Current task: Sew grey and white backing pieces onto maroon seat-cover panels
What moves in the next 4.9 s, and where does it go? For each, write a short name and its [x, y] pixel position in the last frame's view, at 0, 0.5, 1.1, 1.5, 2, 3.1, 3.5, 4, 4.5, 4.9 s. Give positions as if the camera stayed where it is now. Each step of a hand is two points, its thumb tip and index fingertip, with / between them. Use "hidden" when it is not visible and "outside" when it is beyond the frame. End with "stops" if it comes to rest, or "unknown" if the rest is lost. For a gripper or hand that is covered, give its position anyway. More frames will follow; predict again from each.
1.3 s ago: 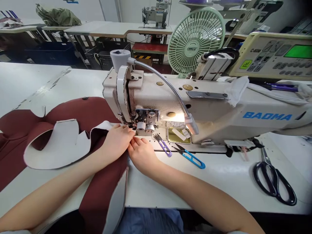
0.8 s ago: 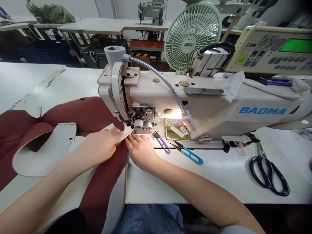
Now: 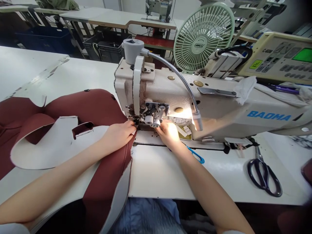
maroon seat-cover panel with white backing: [80, 120] [81, 122] [81, 121] [79, 123] [70, 123] [71, 123] [70, 123] [70, 123] [72, 124] [73, 125]
small white label: hidden hidden hidden [177, 129] [174, 138] [134, 131] [133, 132] [133, 132] [134, 130] [135, 127]
left hand: [131, 132]/[133, 132] [132, 134]/[133, 136] [128, 124]/[132, 125] [128, 129]/[131, 132] [130, 133]/[129, 135] [134, 131]/[129, 133] [132, 129]/[127, 135] [132, 129]/[127, 135] [127, 125]/[126, 125] [129, 128]/[128, 132]
right hand: [154, 122]/[156, 129] [152, 123]/[157, 131] [132, 149]/[129, 139] [179, 135]/[178, 133] [171, 136]/[171, 139] [133, 131]/[137, 133] [133, 131]/[137, 133] [136, 130]/[139, 133] [139, 130]/[139, 132] [138, 127]/[139, 130]

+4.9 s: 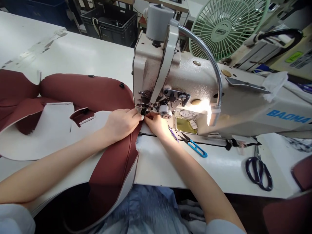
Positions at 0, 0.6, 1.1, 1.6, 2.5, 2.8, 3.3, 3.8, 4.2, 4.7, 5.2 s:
maroon seat-cover panel with white backing: [78, 109] [82, 110] [81, 110] [80, 111] [81, 111] [81, 110] [82, 108] [84, 107] [85, 103] [78, 104] [77, 103]
left hand: [137, 117]/[135, 122] [136, 123]/[134, 125] [138, 118]/[138, 119] [135, 118]/[137, 117] [137, 125]/[139, 121] [136, 125]/[138, 125] [140, 121]/[141, 121] [139, 123]/[137, 128] [137, 119]/[139, 123] [131, 132]/[138, 128] [139, 123]/[140, 124]
right hand: [145, 117]/[145, 120] [146, 118]/[145, 121] [146, 118]/[145, 120] [146, 118]/[144, 120] [147, 121]/[145, 124] [138, 138]/[137, 136] [141, 133]/[138, 131] [140, 142]/[139, 145] [143, 135]/[141, 135] [148, 153]/[145, 147] [148, 144]/[146, 138]

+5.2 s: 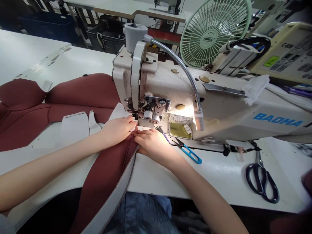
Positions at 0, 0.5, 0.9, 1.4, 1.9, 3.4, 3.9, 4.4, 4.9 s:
maroon seat-cover panel with white backing: [68, 109] [62, 109] [60, 110] [56, 112] [60, 110] [56, 112] [57, 109] [55, 108] [54, 107]
left hand: [131, 128]/[133, 128] [130, 125]/[130, 127] [132, 124]/[132, 126] [121, 126]/[126, 128] unknown
right hand: [138, 149]/[137, 142] [135, 140]/[132, 130] [134, 133]/[133, 129] [128, 137]/[127, 129] [121, 138]/[122, 130] [122, 139]/[123, 138] [116, 143]/[115, 141] [104, 153]/[103, 146] [105, 159]/[104, 150]

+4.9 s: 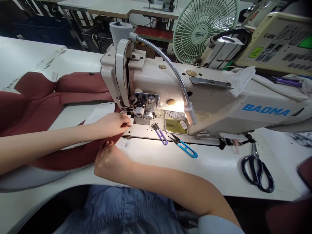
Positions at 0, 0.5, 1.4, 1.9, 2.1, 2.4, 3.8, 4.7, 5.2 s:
maroon seat-cover panel with white backing: [49, 107] [44, 106] [41, 105] [40, 103] [40, 103] [41, 103] [43, 98] [53, 96] [52, 96]
left hand: [129, 126]/[128, 128] [126, 122]/[127, 126] [123, 129]/[126, 127] [126, 126]/[127, 129] unknown
right hand: [102, 157]/[101, 148] [117, 155]/[114, 147] [127, 146]/[123, 137] [125, 146]/[122, 136] [126, 145]/[123, 135] [126, 145]/[123, 135] [126, 146]/[122, 136] [128, 141]/[126, 141] [131, 134]/[128, 137]

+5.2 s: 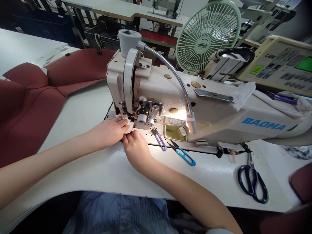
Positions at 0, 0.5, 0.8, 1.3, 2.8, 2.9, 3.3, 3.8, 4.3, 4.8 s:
maroon seat-cover panel with white backing: [51, 96] [47, 93] [46, 91] [41, 91] hidden hidden [9, 125] [12, 156] [13, 147] [48, 136]
left hand: [122, 130]/[124, 132] [125, 127]/[129, 127] [126, 127]/[129, 130] unknown
right hand: [130, 138]/[126, 141] [130, 137]/[128, 135] [133, 135]/[130, 133] [133, 132]/[131, 125] [130, 134]/[124, 131] [130, 134]/[125, 132] [130, 134]/[125, 131] [105, 160]/[92, 150] [104, 152]/[101, 144] [128, 138]/[125, 133]

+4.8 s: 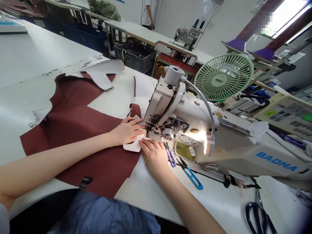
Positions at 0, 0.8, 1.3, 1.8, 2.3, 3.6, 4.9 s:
maroon seat-cover panel with white backing: [78, 130] [87, 122] [87, 121] [92, 125] [98, 117] [99, 108] [105, 107]
left hand: [138, 133]/[144, 133] [139, 128]/[143, 131] [138, 132]/[144, 133] [141, 136]/[144, 139] [145, 135]/[148, 136] [140, 133]/[145, 135] [143, 128]/[144, 132]

